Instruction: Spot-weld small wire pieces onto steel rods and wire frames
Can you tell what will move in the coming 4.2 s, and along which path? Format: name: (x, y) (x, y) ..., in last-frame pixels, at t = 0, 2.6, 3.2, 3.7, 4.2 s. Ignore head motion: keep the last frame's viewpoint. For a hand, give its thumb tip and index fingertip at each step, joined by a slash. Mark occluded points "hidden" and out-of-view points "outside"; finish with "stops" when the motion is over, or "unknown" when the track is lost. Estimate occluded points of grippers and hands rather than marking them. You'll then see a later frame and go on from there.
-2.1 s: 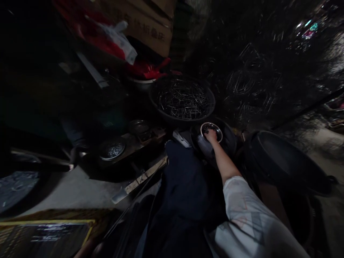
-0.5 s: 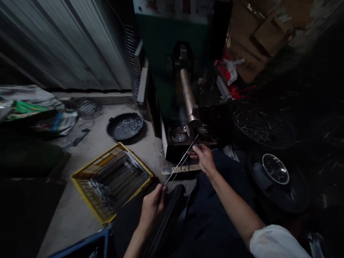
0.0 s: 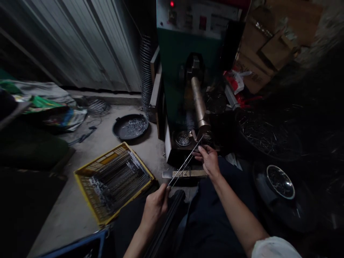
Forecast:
rectangular steel wire frame: (185, 163) hidden (192, 160) (194, 158) (198, 156)
right hand: (198, 147)/(200, 148) (276, 181)/(276, 181) (255, 166)/(257, 168) (236, 175)/(233, 173) (245, 178)/(243, 178)

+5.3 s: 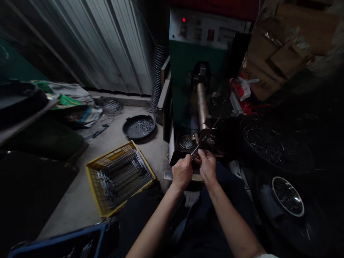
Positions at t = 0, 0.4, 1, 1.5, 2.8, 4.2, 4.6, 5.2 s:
small U-shaped wire piece: hidden hidden hidden hidden hidden hidden (289, 157) (297, 157)
left hand: (188, 160)/(189, 162) (188, 158)/(190, 159) (193, 152)/(193, 155) (193, 154)/(193, 156) (135, 246)/(130, 255) unknown
right hand: (199, 149)/(200, 151) (199, 148)/(201, 150) (203, 145)/(205, 147) (200, 159)/(200, 160) (198, 193)/(197, 191) (275, 157)/(272, 153) (288, 158)/(286, 154) (291, 155)/(287, 156)

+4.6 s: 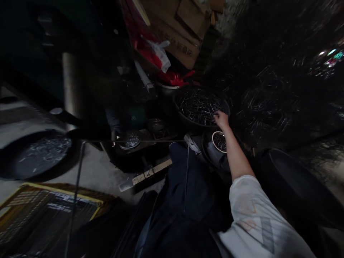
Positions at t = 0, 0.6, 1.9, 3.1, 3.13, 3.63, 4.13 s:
rectangular steel wire frame: hidden (136, 210) (146, 200) (142, 193) (142, 194) (144, 192) (130, 212)
small U-shaped wire piece: (216, 115) (214, 115) (135, 160) (129, 154) (129, 154) (134, 150) (115, 169)
right hand: (215, 116)/(214, 114) (209, 116)/(209, 117) (129, 149)/(140, 148) (121, 141)/(135, 139) (121, 141)/(135, 139) (131, 130)/(141, 137) (117, 138)/(129, 144)

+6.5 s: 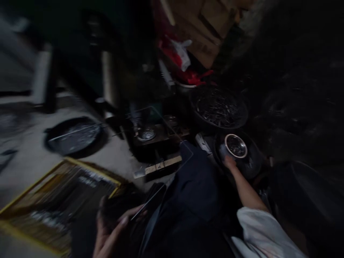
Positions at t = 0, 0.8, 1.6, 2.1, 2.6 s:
rectangular steel wire frame: (129, 154) (146, 169) (150, 168) (148, 164) (134, 146)
small U-shaped wire piece: (144, 116) (129, 136) (131, 135) (129, 133) (114, 119)
straight steel rod: hidden (147, 164) (147, 158) (146, 155) (141, 149)
left hand: (127, 214)/(109, 197) (121, 238)/(111, 212) (119, 238)/(114, 209) (119, 230)/(112, 205) (109, 204)/(102, 181)
right hand: (222, 161)/(223, 160) (173, 207)/(155, 181) (176, 199)/(155, 185) (174, 194)/(153, 180) (161, 176)/(145, 158)

